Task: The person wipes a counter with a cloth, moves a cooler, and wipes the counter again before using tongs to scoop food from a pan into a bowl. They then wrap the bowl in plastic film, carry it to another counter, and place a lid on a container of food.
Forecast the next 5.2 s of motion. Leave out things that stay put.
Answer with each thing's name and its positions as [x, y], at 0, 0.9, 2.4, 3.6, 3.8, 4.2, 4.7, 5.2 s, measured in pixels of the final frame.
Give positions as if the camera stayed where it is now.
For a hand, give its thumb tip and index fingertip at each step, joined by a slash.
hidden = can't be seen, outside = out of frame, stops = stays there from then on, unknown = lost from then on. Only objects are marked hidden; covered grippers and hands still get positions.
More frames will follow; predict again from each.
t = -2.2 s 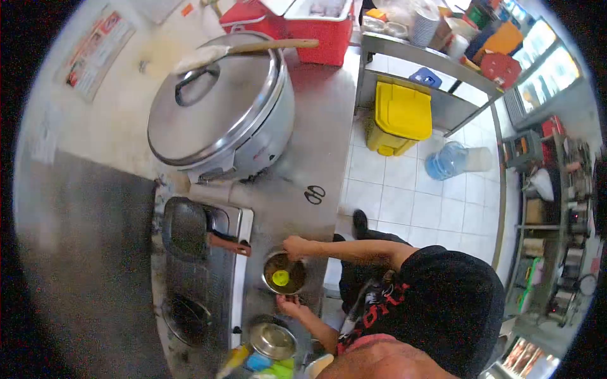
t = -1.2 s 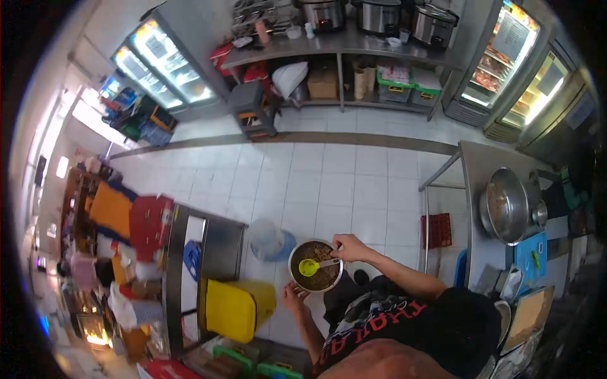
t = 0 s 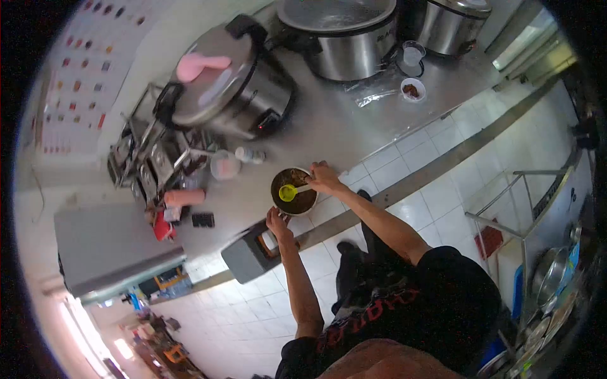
steel bowl of food with green scoop: [294, 191] [284, 171] stops
roll of plastic film: hidden hidden [284, 285] [288, 298] [302, 285] [320, 234] [315, 179] [317, 205]
left hand: [273, 210]/[275, 207] [297, 258]/[297, 262] [251, 269]/[271, 249] [287, 276]/[296, 264] [310, 274]/[308, 267] [324, 233]/[319, 232] [322, 187]/[317, 182] [313, 219]/[309, 216]
right hand: [306, 181]/[313, 172] [366, 169]/[368, 171] [312, 328]/[320, 294] [284, 275]/[278, 278] [302, 267]/[300, 267] [329, 210]/[328, 212] [334, 165]/[334, 158] [332, 194]/[338, 192]

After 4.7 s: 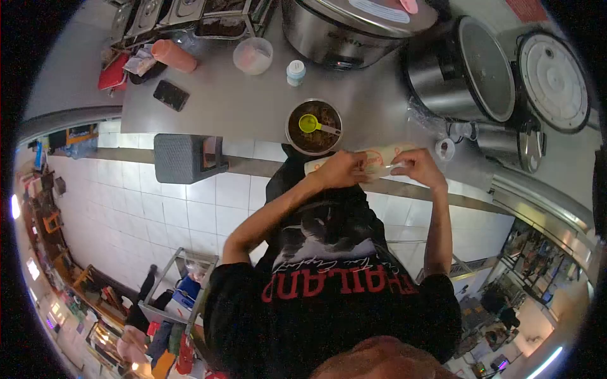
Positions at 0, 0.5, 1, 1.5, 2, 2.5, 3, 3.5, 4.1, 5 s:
roll of plastic film: [365, 164] [326, 178] [274, 166] [271, 143] [288, 154] [285, 148] [292, 145] [279, 140] stops
left hand: [367, 176]/[363, 167] [316, 184]/[313, 177] [275, 151]/[261, 148] [261, 135]/[272, 126] [264, 148]/[262, 143] [262, 141]/[257, 140] [251, 144]/[255, 139] [234, 140]/[238, 134] [231, 141]/[237, 134] [223, 122]/[227, 121]
right hand: [394, 172]/[396, 166] [352, 176]/[353, 176] [307, 168]/[305, 174] [303, 154]/[299, 155] [314, 150]/[314, 148] [311, 148]/[312, 145] [310, 161]/[311, 156] [304, 164]/[307, 173] [306, 170]/[308, 178] [310, 177]/[312, 177]

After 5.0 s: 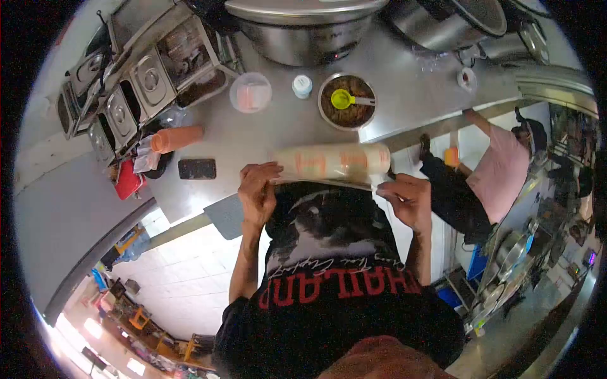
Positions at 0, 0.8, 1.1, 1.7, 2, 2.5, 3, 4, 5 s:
roll of plastic film: [331, 162] [326, 171] [320, 146] [333, 136] [339, 137] [350, 132] stops
left hand: [272, 178]/[276, 176] [265, 169]/[271, 172] [270, 151]/[276, 149] [293, 92]/[297, 90] [316, 71]/[319, 69] [358, 63]/[358, 57] [349, 71]/[352, 65] [347, 72]/[345, 73] [343, 76]/[335, 80]
right hand: [380, 187]/[382, 185] [386, 207]/[386, 203] [383, 192]/[386, 191] [405, 101]/[410, 98] [411, 119]/[418, 114] [391, 107]/[390, 112] [381, 110]/[375, 116] [369, 130]/[368, 132] [377, 117]/[380, 114]

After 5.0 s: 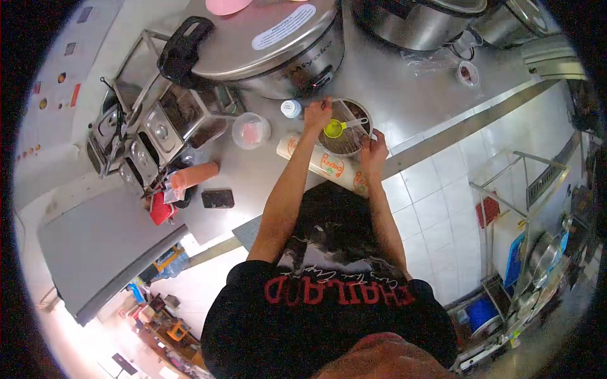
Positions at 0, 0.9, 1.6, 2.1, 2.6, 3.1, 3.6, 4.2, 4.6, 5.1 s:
steel bowl of food with green scoop: [344, 127] [344, 127] [344, 127] [344, 132] [350, 130] [357, 129] [363, 124] [371, 127] [378, 139] [380, 136]
roll of plastic film: [325, 163] [325, 163] [325, 163] [322, 171] [321, 176] [327, 159] [331, 168] [352, 185] [369, 182] [387, 188]
left hand: [331, 100]/[326, 105] [330, 106]/[328, 107] [329, 104]/[330, 107] [309, 130]/[299, 122] [302, 146]/[291, 143] [309, 144]/[294, 137] [323, 137]/[309, 129] [337, 155]/[323, 153] [358, 178]/[343, 182] [371, 174]/[360, 179]
right hand: [367, 137]/[371, 133] [377, 148]/[376, 147] [372, 135]/[374, 135] [323, 107]/[323, 102] [334, 103]/[335, 102] [349, 99]/[351, 99] [363, 96]/[362, 94] [357, 102]/[356, 99] [356, 118]/[354, 118] [353, 124]/[350, 122]

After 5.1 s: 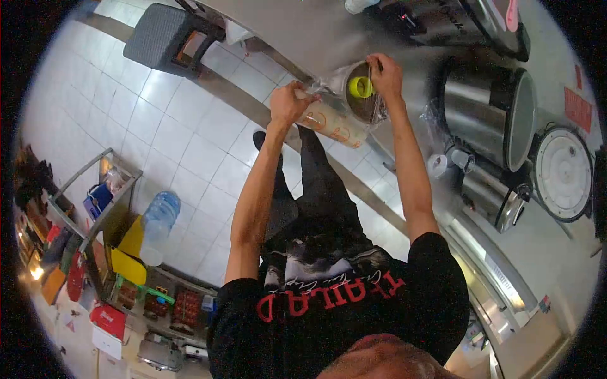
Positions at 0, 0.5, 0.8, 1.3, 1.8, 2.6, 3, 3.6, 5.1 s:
roll of plastic film: [325, 120] [336, 126] [335, 128] [335, 126] [334, 126] [337, 126] [337, 124] [340, 126] [331, 137]
left hand: [319, 98]/[302, 89] [328, 103]/[310, 97] [327, 104]/[308, 99] [329, 104]/[310, 99] [327, 103]/[310, 100] [332, 102]/[313, 97] [332, 102]/[313, 98] [333, 105]/[314, 100] [310, 120]/[304, 122]
right hand: [370, 60]/[371, 57] [390, 111]/[396, 115] [399, 107]/[399, 106] [395, 111]/[396, 104] [396, 115]/[394, 111] [395, 110]/[392, 109] [395, 108]/[392, 104] [395, 106]/[399, 100] [341, 73]/[345, 70]

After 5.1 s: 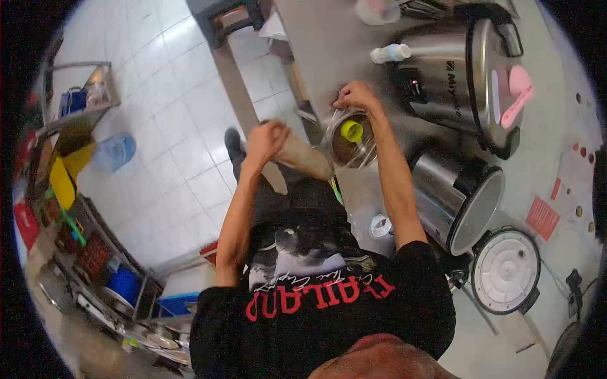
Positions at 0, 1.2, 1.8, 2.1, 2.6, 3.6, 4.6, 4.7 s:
roll of plastic film: [298, 154] [290, 142] [271, 150] [263, 156] [265, 164] [202, 210] [247, 123] [300, 109]
left hand: [288, 129]/[282, 128] [264, 121]/[258, 123] [235, 136]/[231, 139] [220, 148]/[216, 152] [227, 157]/[224, 160] [168, 224]/[169, 227] [194, 116]/[184, 117] [266, 92]/[253, 84]
right hand: [336, 105]/[341, 104] [366, 117]/[365, 114] [375, 122]/[375, 120] [380, 133]/[383, 127] [326, 138]/[321, 133] [340, 136]/[336, 132] [380, 148]/[384, 146] [378, 147]/[381, 146]

